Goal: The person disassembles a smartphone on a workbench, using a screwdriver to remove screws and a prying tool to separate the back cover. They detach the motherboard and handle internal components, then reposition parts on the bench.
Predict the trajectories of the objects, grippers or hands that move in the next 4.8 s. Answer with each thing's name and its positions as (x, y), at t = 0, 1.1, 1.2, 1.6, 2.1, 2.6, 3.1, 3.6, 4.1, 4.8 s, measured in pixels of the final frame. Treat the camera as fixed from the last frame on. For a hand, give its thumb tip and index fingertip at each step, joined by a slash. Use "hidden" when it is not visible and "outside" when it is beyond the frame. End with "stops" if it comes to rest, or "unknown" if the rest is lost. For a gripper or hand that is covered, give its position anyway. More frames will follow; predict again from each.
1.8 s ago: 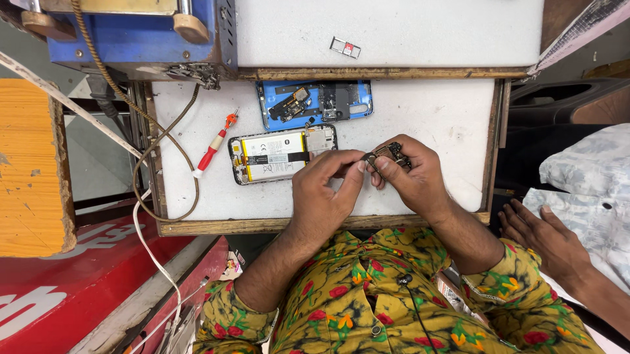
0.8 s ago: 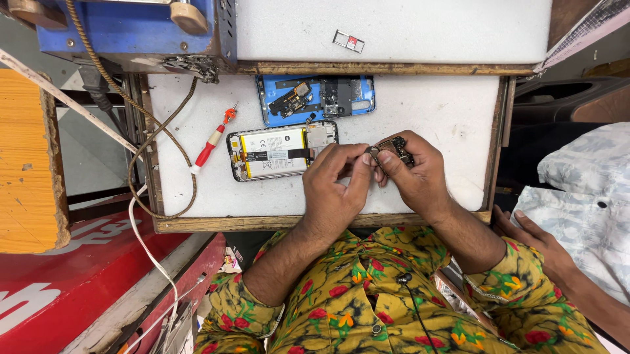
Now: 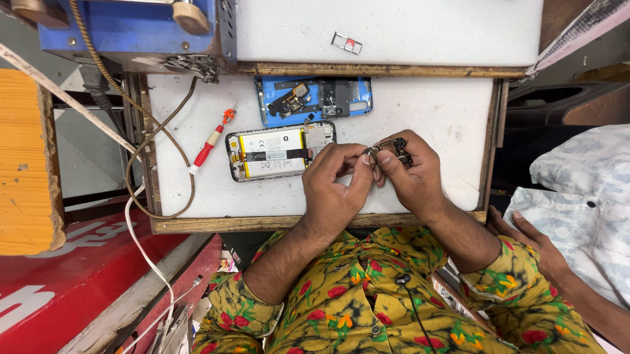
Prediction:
left hand: (366, 158)/(365, 151) (365, 155)/(364, 147) (365, 155)/(365, 147) (362, 157)/(361, 144) (352, 157)/(357, 145) (361, 157)/(360, 147) (364, 155)/(364, 147) stops

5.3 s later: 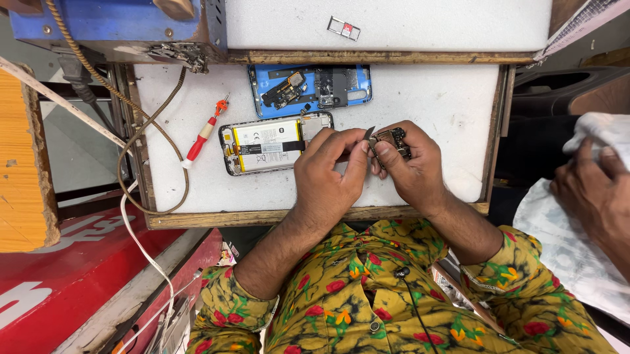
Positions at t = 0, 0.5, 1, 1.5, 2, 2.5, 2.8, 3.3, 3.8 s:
small black phone motherboard: (392, 142) (393, 141) (391, 139) (391, 139) (393, 140) (392, 139) (386, 140) (379, 130) (381, 131)
thin metal prying blade: (368, 135) (370, 134) (370, 134) (370, 135) (365, 139) (371, 129) (366, 127) (357, 118) (362, 120)
left hand: (363, 145)/(363, 135) (365, 144)/(366, 136) (364, 142)/(364, 138) (363, 144)/(365, 139) (361, 150)/(362, 140) (364, 143)/(365, 131) (359, 141)/(359, 129) (353, 130)/(353, 125) (357, 132)/(358, 128)
right hand: (382, 147)/(378, 146) (380, 145)/(378, 146) (377, 145)/(376, 146) (377, 144)/(378, 148) (388, 145)/(382, 147) (382, 142)/(378, 144) (374, 142)/(371, 143) (365, 133)/(363, 139) (368, 134)/(366, 138)

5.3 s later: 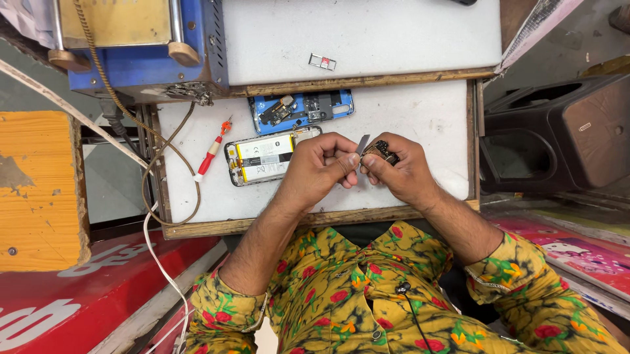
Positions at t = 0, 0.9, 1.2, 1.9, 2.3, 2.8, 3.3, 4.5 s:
small black phone motherboard: (379, 152) (382, 151) (383, 152) (384, 148) (389, 147) stops
left hand: (356, 158)/(360, 155) (355, 156)/(360, 141) (356, 155)/(365, 146) (360, 153)/(368, 143) (356, 160)/(353, 155) (364, 158)/(362, 146) (363, 151)/(359, 143) (364, 162)/(361, 156)
right hand: (368, 159)/(369, 163) (379, 151)/(372, 154) (377, 152)/(373, 156) (383, 149)/(379, 153) (396, 143)/(384, 145) (391, 148)/(384, 148) (383, 152)/(381, 147) (392, 150)/(388, 152)

